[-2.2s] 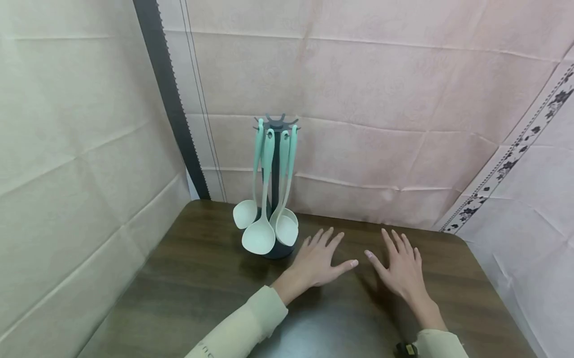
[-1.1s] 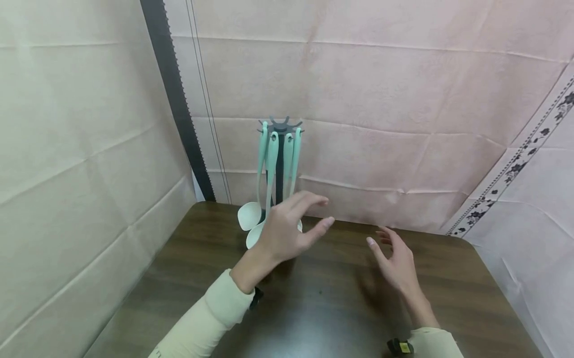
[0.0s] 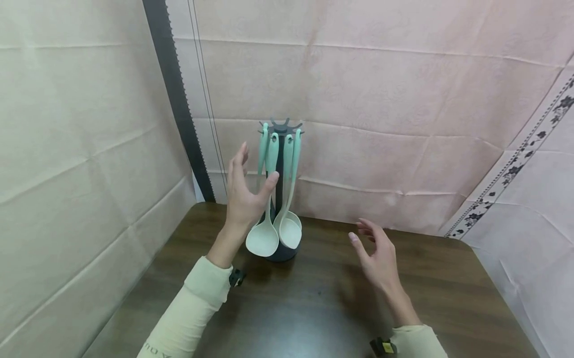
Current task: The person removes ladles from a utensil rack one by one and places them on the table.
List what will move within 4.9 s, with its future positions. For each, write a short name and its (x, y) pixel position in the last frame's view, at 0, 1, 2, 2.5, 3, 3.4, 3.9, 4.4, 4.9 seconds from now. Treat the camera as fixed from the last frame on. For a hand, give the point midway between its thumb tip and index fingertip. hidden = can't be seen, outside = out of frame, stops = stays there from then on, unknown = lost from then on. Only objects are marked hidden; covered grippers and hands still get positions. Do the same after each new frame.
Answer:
white ladle with mint handle: (292, 186) (292, 186) (292, 186) (292, 186) (293, 189) (297, 189) (297, 189) (302, 190) (305, 191)
left hand: (259, 158) (262, 174) (272, 180) (275, 182) stops
right hand: (353, 227) (326, 207) (300, 176) (290, 178) (289, 182) (292, 183) (294, 184) (297, 183) (300, 184)

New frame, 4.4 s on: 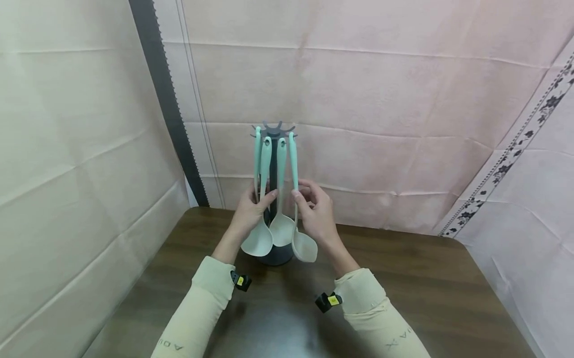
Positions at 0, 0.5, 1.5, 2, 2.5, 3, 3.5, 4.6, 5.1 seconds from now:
white ladle with mint handle: (296, 194) (299, 194) (308, 194) (311, 196) (317, 201) (330, 208) (347, 212) (376, 217) (395, 225)
right hand: (291, 186) (294, 187) (303, 187) (308, 190) (312, 193) (324, 199) (342, 202) (372, 206) (391, 215)

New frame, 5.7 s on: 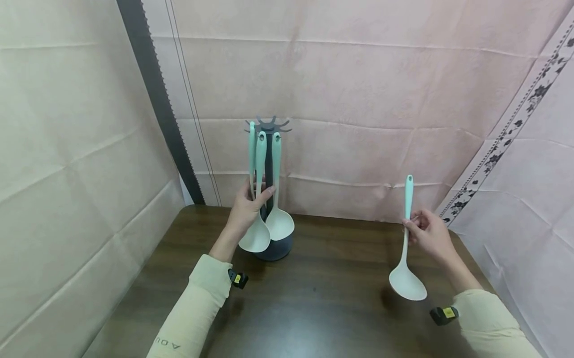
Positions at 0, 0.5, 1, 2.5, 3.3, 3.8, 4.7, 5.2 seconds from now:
white ladle with mint handle: (406, 232) (412, 240) (427, 251) (440, 285) (442, 287) (442, 286) (442, 285) (433, 280)
right hand: (404, 220) (410, 229) (425, 243) (435, 277) stops

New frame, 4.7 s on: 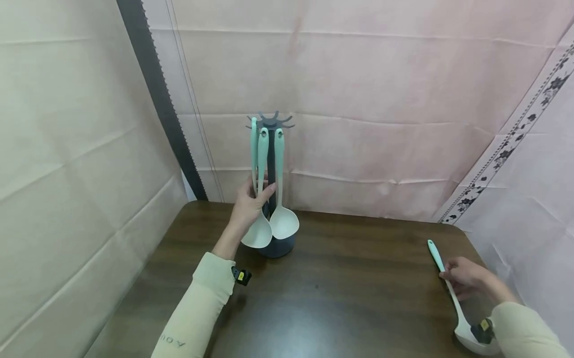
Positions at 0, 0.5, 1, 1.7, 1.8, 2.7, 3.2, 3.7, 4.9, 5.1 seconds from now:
right hand: (439, 276) (439, 276) (438, 260) (414, 227) (409, 222) (366, 190) (331, 184) (301, 183) (277, 187) (278, 189)

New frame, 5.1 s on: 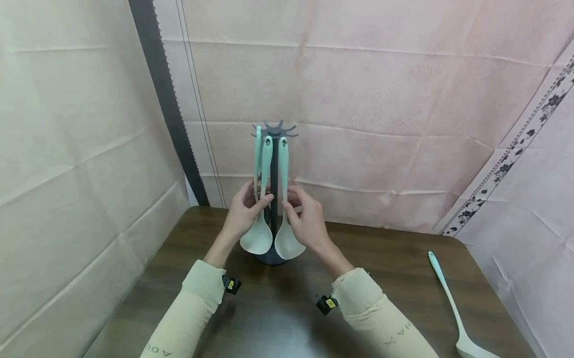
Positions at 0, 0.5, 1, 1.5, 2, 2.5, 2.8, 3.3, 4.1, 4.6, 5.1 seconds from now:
white ladle with mint handle: (285, 194) (287, 196) (290, 197) (292, 199) (294, 199) (300, 195) (306, 194) (320, 199) (341, 208) (352, 215) (368, 218)
right hand: (281, 195) (284, 196) (287, 198) (288, 199) (290, 199) (296, 197) (302, 195) (315, 199) (337, 208) (349, 214) (365, 216)

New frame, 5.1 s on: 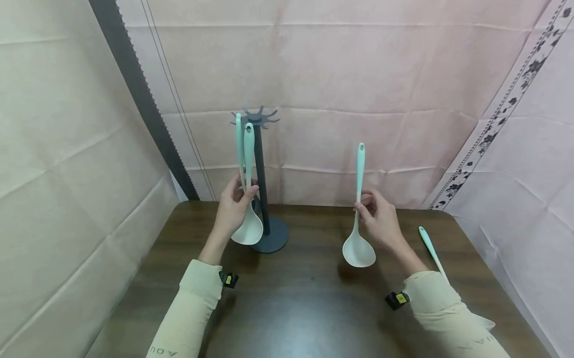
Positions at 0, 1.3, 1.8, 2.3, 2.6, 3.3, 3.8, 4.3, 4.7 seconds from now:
white ladle with mint handle: (358, 202) (395, 229) (402, 241) (405, 257) (407, 265) (407, 268) stops
right hand: (354, 200) (392, 223) (399, 235) (402, 250) (403, 258) (404, 262) (403, 260) (392, 246) (367, 236)

